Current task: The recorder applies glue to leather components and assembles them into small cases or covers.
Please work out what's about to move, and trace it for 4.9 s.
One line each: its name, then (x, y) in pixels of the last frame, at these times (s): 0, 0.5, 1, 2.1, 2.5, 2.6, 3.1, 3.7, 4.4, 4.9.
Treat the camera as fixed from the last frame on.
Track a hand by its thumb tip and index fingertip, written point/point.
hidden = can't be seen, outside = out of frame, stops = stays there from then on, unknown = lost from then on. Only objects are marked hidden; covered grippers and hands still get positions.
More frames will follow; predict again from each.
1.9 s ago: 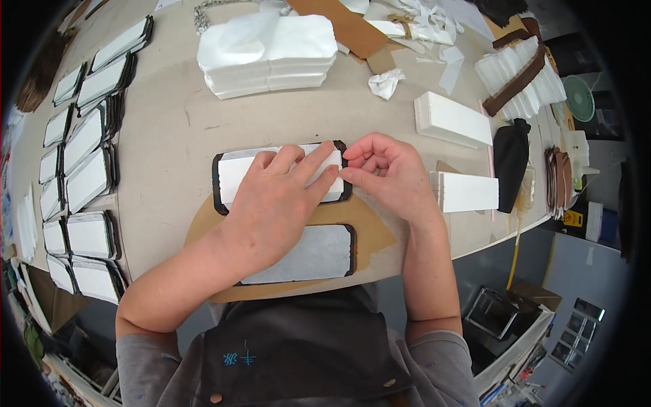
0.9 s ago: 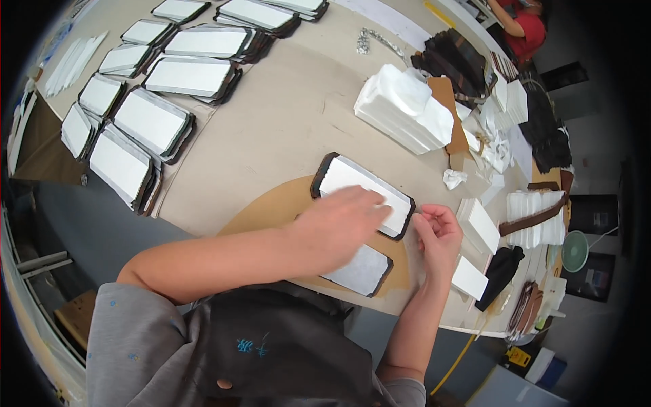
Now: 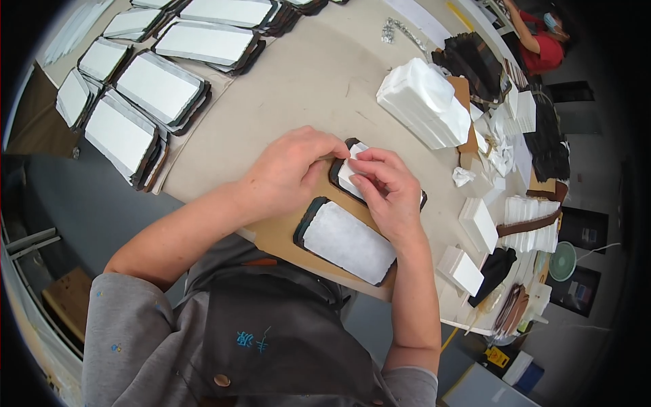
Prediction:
white rectangular stiffener strip: (485, 224) (485, 224) (485, 224) (485, 224) (477, 219) (477, 221) (475, 218) (502, 192) (444, 218) (352, 241)
left hand: (320, 169)/(344, 157) (319, 179)/(349, 171) (316, 166)/(344, 162) (468, 225)/(491, 208) (463, 223)/(474, 198) (465, 222)/(475, 199) (472, 213)/(483, 193) (489, 203)/(498, 163) (373, 237)/(395, 170) (292, 235)/(292, 235)
right hand: (356, 179)/(355, 164) (387, 195)/(384, 180) (411, 217)/(411, 204) (411, 178)/(427, 170) (409, 177)/(416, 171) (410, 179)/(418, 173) (415, 180)/(421, 175) (427, 176)/(425, 180) (412, 237)/(432, 203) (356, 268)/(369, 240)

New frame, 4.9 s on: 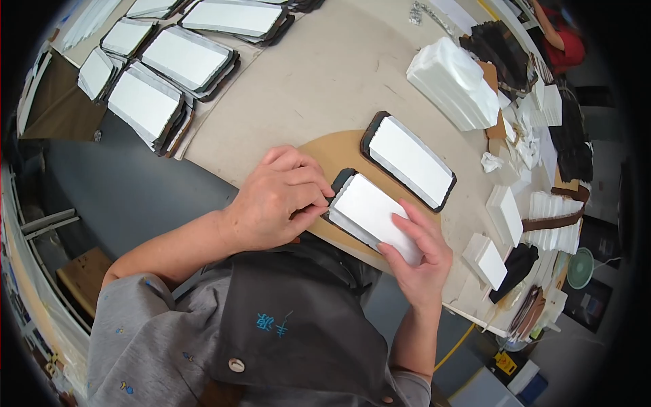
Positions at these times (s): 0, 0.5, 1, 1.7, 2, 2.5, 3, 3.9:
left hand: (317, 207)/(317, 206) (317, 208)/(321, 205) (316, 209)/(337, 203) (320, 206)/(334, 203) (321, 201)/(338, 199) (330, 204)/(354, 198) (337, 196)/(357, 190) (317, 205)/(346, 197)
right hand: (381, 247)/(396, 217) (377, 246)/(390, 217) (377, 244)/(390, 216) (408, 250)/(424, 225) (422, 253)/(428, 244) (413, 248)/(416, 240) (420, 248)/(425, 239) (393, 221)/(394, 219)

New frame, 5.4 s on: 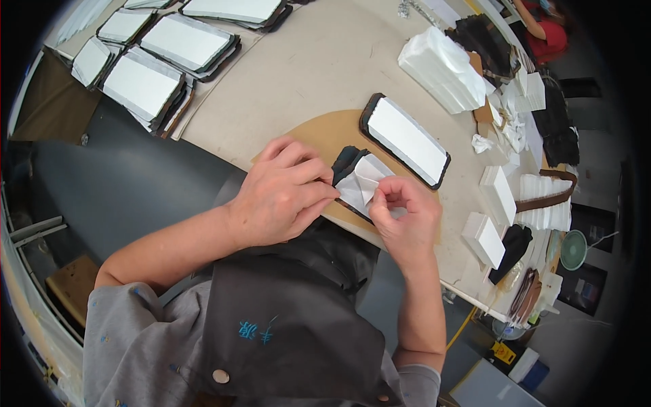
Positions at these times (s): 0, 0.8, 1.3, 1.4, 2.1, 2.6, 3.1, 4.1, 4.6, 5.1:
white rectangular stiffener strip: (378, 188) (382, 198) (374, 192) (377, 191) (441, 212) (399, 197) (372, 195) (370, 195) (376, 199) (377, 199)
left hand: (321, 202)/(333, 196) (336, 191)/(334, 187) (333, 191)/(331, 187) (334, 190)/(331, 188) (328, 193)/(325, 192) (334, 196)/(329, 196) (321, 207)/(328, 198) (317, 207)/(328, 198) (318, 199)/(327, 196) (319, 184)/(344, 172)
right hand: (377, 195)/(382, 192) (411, 223)/(419, 205) (361, 203)/(379, 179) (363, 201)/(382, 178) (448, 232)/(461, 216) (383, 216)/(403, 206) (360, 210)/(370, 178) (357, 211)/(360, 181) (415, 224)/(423, 208) (410, 213)/(421, 199)

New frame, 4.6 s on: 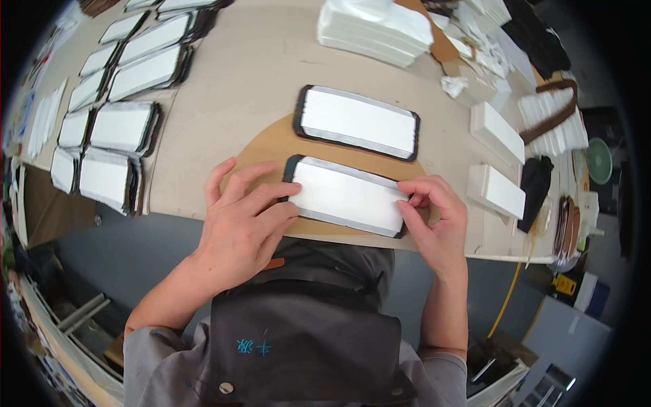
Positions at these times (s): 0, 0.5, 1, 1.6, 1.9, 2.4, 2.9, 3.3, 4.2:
left hand: (284, 220)/(291, 215) (280, 206)/(296, 186) (277, 203)/(285, 193) (265, 202)/(283, 188) (351, 224)/(370, 214) (375, 224)/(391, 208) (373, 224)/(395, 206) (373, 223)/(394, 203) (377, 223)/(398, 197)
right hand: (402, 206)/(404, 188) (391, 198)/(395, 180) (317, 183)/(315, 164) (377, 181)/(377, 160) (414, 210)/(415, 199) (403, 215)/(408, 201) (405, 219)/(411, 202) (410, 214)/(409, 213) (416, 196)/(413, 205)

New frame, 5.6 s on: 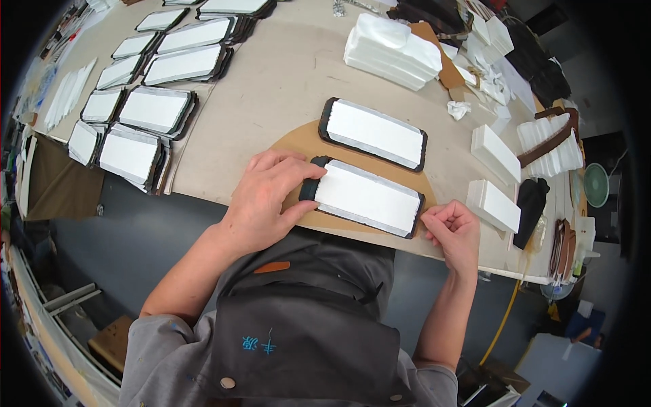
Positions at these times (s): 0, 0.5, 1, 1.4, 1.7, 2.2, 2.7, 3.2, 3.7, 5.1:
white rectangular stiffener strip: (366, 199) (366, 199) (385, 192) (403, 192) (429, 177) (341, 139) (334, 130) (290, 149) (258, 108) hidden
dark plaid panel with pale backing: (365, 199) (367, 198) (384, 192) (402, 192) (427, 177) (341, 137) (335, 126) (293, 147) (259, 108) (213, 47)
left hand: (309, 204)/(319, 172) (310, 210)/(316, 175) (310, 208)/(317, 187) (311, 206)/(317, 190) (307, 196)/(311, 171) (306, 127)/(306, 118) (299, 113)/(297, 106) (279, 136)/(279, 121) (270, 127)/(273, 109) (198, 43)/(204, 36)
right hand: (424, 216)/(431, 220) (420, 211)/(428, 220) (435, 212)/(442, 218) (452, 212)/(451, 196) (484, 206)/(483, 184) (416, 144)/(406, 127) (386, 136)/(403, 135) (334, 151)/(329, 128) (292, 137)/(280, 106) (357, 72)/(342, 77)

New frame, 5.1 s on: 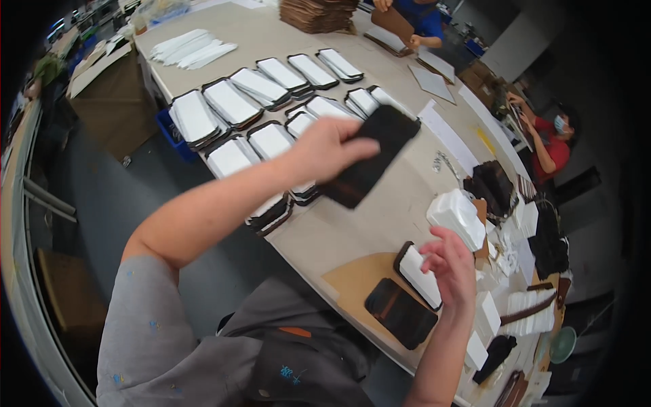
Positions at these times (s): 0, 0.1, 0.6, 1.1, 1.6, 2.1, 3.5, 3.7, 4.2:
white rectangular stiffener strip: hidden hidden (285, 76) (352, 89) stops
dark plaid panel with pale backing: (368, 156) (305, 64) (285, 77) (352, 89) stops
left hand: (371, 153)/(371, 145) (308, 57)/(311, 51) (255, 86)/(273, 83) (365, 208)/(398, 205) (411, 303)/(427, 292) (417, 292)/(425, 280) (419, 291)/(423, 283) (421, 292)/(424, 284) (421, 301)/(424, 289)
right hand: (443, 239)/(429, 233) (457, 273)/(455, 269) (454, 311)/(453, 311) (451, 322)/(450, 320) (449, 294)/(450, 291) (439, 290)/(439, 299) (450, 282)/(444, 294) (450, 283)/(443, 296) (440, 290)/(450, 282)

